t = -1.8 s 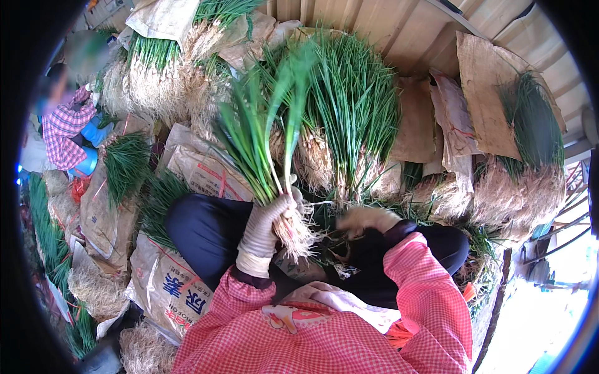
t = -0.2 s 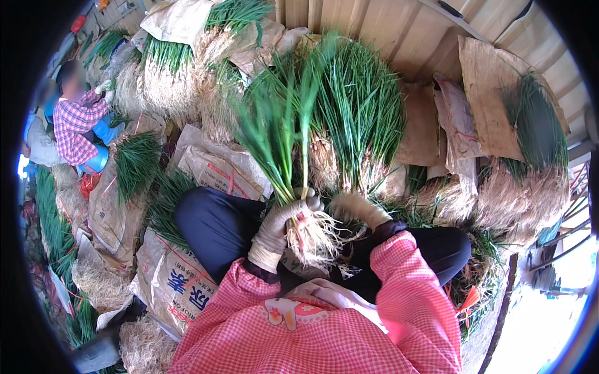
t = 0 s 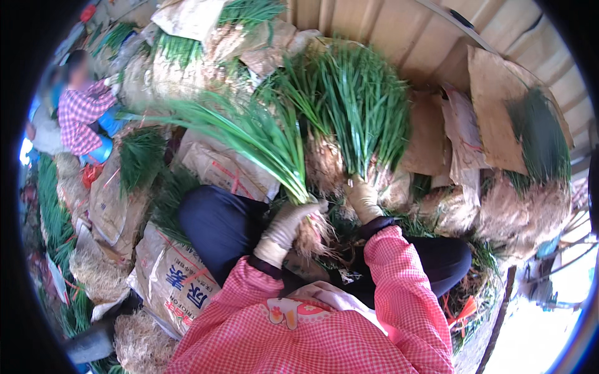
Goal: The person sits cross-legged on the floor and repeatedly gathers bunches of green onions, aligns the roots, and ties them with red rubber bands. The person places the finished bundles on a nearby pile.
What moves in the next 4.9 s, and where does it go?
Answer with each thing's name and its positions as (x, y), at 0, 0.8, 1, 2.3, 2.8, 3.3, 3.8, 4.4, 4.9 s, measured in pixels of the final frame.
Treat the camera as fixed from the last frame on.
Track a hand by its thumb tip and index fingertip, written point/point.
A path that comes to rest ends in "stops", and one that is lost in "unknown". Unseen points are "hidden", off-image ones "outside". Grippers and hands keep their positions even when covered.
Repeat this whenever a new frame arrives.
thick bunch of green onions: (284, 168) (299, 185) (302, 184) (303, 173) (303, 168) (308, 178) (312, 179) (300, 183) (291, 180)
left hand: (320, 205)/(318, 205) (320, 205)/(328, 203) (318, 207)/(324, 207) (322, 217)/(324, 214) (319, 221)/(321, 221) (315, 229)/(323, 228) (320, 229)/(323, 230) (311, 218)/(315, 213) (317, 214)/(316, 214)
right hand: (345, 188)/(352, 187) (330, 205)/(330, 200) (324, 209)/(325, 196) (361, 135)/(354, 138) (302, 181)/(301, 181) (371, 131)/(369, 130) (332, 159)/(335, 156) (331, 194)/(323, 195) (359, 185)/(369, 182)

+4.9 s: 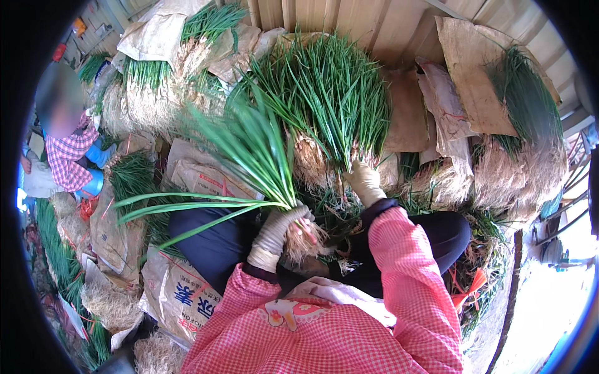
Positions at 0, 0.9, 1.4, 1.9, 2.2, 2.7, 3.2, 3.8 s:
thick bunch of green onions: (271, 180) (282, 182) (274, 184) (201, 171) (226, 170) (262, 179) (270, 172) (109, 229)
left hand: (303, 209)/(302, 210) (305, 213)/(309, 219) (284, 214)/(295, 211) (242, 201)/(243, 183) (262, 197)/(262, 187) (288, 207)/(291, 209) (295, 212)/(294, 209) (149, 236)/(153, 225)
right hand: (345, 173)/(355, 168) (319, 166)/(311, 172) (344, 151)/(340, 153) (333, 231)/(340, 224) (288, 184)/(291, 187) (311, 172)/(308, 176) (294, 175)/(290, 180) (333, 172)/(332, 178)

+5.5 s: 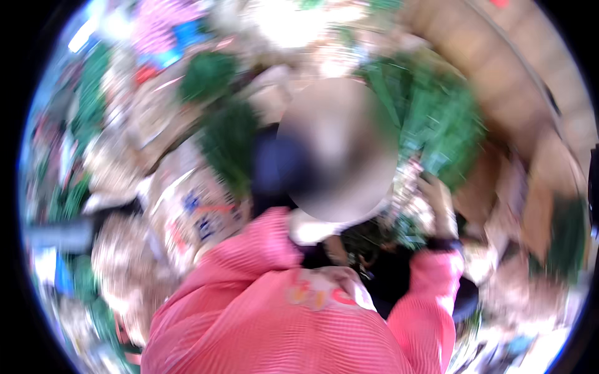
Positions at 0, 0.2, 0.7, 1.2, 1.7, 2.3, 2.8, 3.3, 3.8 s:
single green onion: hidden (466, 181) (418, 163) (220, 126) hidden hidden hidden hidden hidden
left hand: (389, 196)/(392, 185) (419, 231)/(417, 231) (432, 206)/(430, 214) (247, 158)/(251, 161) (257, 208)/(248, 201) (255, 221)/(250, 216) (253, 217)/(251, 224) (202, 180)/(209, 183) (255, 212)/(250, 217)
right hand: (422, 187)/(420, 183) (444, 201)/(438, 194) (439, 184)/(435, 183) (430, 163)/(433, 164) (255, 188)/(245, 186) (260, 200)/(247, 197) (263, 196)/(252, 196) (262, 192)/(250, 190) (251, 199)/(247, 192)

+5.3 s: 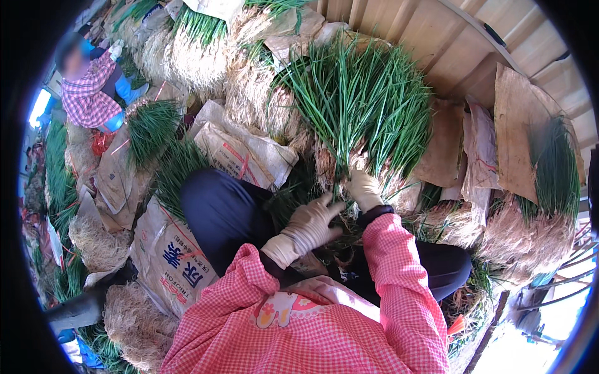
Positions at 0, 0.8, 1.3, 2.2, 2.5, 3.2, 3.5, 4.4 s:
thin bunch of green onions: hidden (347, 165) (308, 131) (330, 163) (327, 164) (298, 145) (306, 149) (333, 162)
left hand: (337, 230)/(340, 204) (339, 210)/(339, 206) (320, 177)/(324, 182) (327, 192)/(337, 198) (322, 191)/(333, 198) (311, 180)/(319, 181) (322, 195)/(324, 186) (334, 204)/(332, 208)
right hand: (346, 183)/(354, 176) (369, 177)/(364, 181) (333, 160)/(345, 162) (358, 167)/(354, 165) (345, 170)/(336, 170) (353, 141)/(359, 142) (336, 152)/(339, 142) (361, 183)/(354, 184)

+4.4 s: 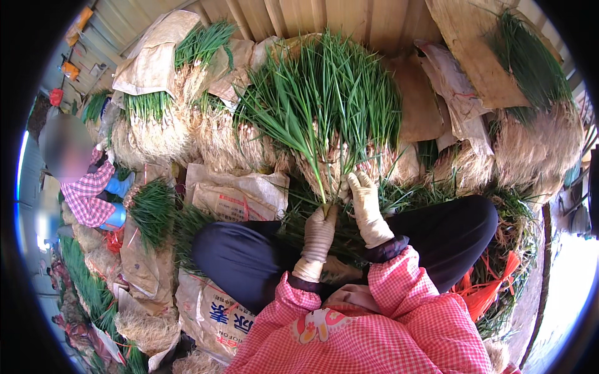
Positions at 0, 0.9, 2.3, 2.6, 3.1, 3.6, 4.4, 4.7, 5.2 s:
thin bunch of green onions: (315, 168) (297, 158) (268, 163) (274, 155) (300, 124) (297, 173) (300, 176) (312, 180) (313, 181)
handful of green onions: (314, 122) (314, 122) (314, 124) (293, 132) (342, 95) (356, 120) hidden hidden hidden
left hand: (334, 206)/(335, 211) (303, 200)/(307, 198) (291, 167)/(296, 167) (294, 158)/(304, 159) (323, 132)/(327, 133) (324, 194)/(331, 192) (317, 194)/(329, 195) (336, 201)/(341, 200) (331, 202)/(338, 205)
right hand: (349, 175)/(344, 179) (406, 156)/(406, 155) (322, 150)/(334, 141) (300, 162)/(309, 153) (350, 124)/(351, 127) (380, 155)/(377, 154) (333, 184)/(335, 184) (340, 176)/(338, 179) (360, 165)/(357, 165)

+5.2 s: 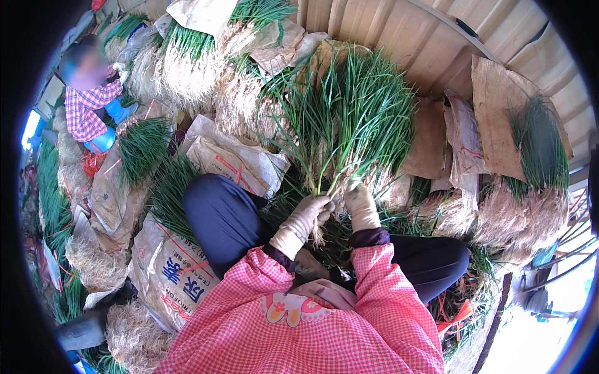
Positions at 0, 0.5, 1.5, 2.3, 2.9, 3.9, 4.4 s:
thin bunch of green onions: (320, 173) (317, 168) (304, 161) (311, 163) (314, 165) (252, 146) (250, 146)
handful of green onions: hidden hidden hidden hidden (314, 117) (311, 133) (348, 122)
left hand: (328, 198)/(334, 204) (324, 202)/(326, 206) (315, 191)/(320, 190) (319, 197)/(321, 201) (319, 202)/(315, 203) (286, 165)/(287, 158) (289, 168)/(295, 165)
right hand: (361, 177)/(359, 176) (330, 183)/(332, 180) (323, 164)/(324, 151) (320, 175)/(324, 173) (333, 182)/(328, 182) (300, 172)/(315, 168) (333, 160)/(333, 158)

